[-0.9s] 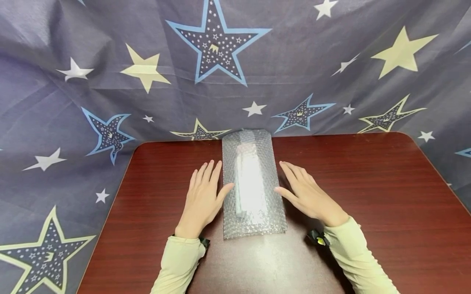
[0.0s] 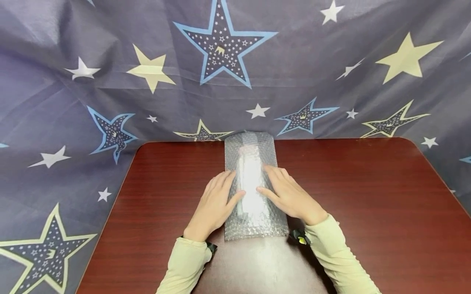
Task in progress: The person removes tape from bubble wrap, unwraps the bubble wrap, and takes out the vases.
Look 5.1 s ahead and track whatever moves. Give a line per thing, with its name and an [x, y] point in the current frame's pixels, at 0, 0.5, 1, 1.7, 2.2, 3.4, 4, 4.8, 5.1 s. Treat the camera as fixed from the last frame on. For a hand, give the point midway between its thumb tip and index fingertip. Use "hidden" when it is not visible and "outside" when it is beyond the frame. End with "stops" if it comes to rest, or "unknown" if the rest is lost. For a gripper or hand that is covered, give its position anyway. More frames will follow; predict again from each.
left hand: [234, 180] [237, 183] [238, 183] [238, 183] [240, 182] [241, 182] [243, 183] [242, 186] [238, 183]
right hand: [254, 176] [252, 179] [252, 182] [253, 182] [253, 181] [251, 181] [249, 180] [245, 183] [246, 183]

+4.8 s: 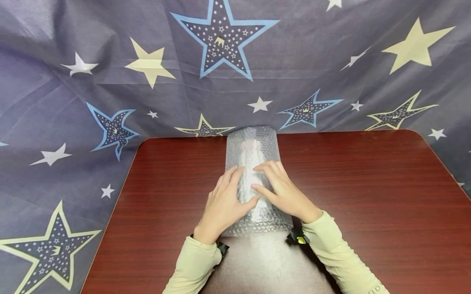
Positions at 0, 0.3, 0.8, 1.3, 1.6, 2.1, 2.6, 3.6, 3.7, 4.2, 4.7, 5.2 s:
left hand: [245, 181] [240, 178] [239, 176] [238, 177] [236, 177] [233, 177] [230, 176] [214, 176] [213, 176] [207, 178] [201, 178] [196, 179]
right hand: [247, 178] [248, 178] [242, 185] [244, 188] [248, 187] [255, 185] [268, 179] [282, 174] [284, 174] [295, 172] [300, 175] [305, 175]

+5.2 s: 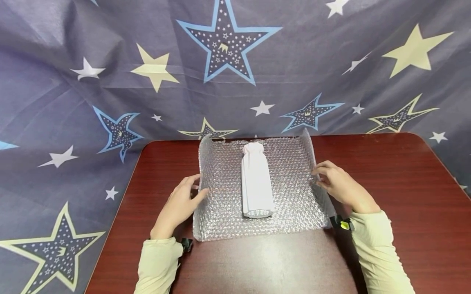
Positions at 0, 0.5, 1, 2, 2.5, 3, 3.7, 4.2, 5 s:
left hand: [199, 181] [194, 183] [187, 184] [184, 183] [203, 177] [219, 174] [235, 176] [241, 177] [243, 176]
right hand: [307, 178] [312, 177] [315, 177] [312, 169] [293, 166] [278, 165] [264, 168] [260, 170] [259, 170]

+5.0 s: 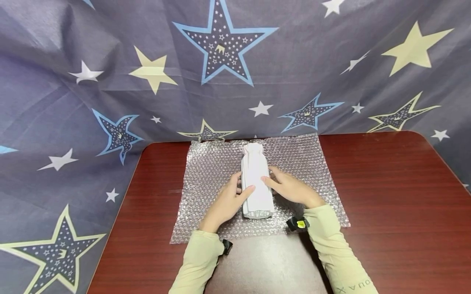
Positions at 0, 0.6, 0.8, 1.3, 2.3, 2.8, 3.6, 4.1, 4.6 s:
white ribbed vase: [256, 180] [256, 180] [256, 181] [257, 180] [255, 172] [253, 170] stops

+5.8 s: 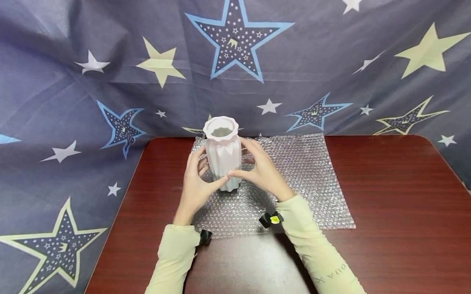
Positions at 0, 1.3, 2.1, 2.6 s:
white ribbed vase: [224, 157] [178, 148] [162, 150] [162, 153]
left hand: [213, 160] [169, 154] [153, 154] [153, 155]
right hand: [226, 155] [182, 146] [165, 146] [165, 148]

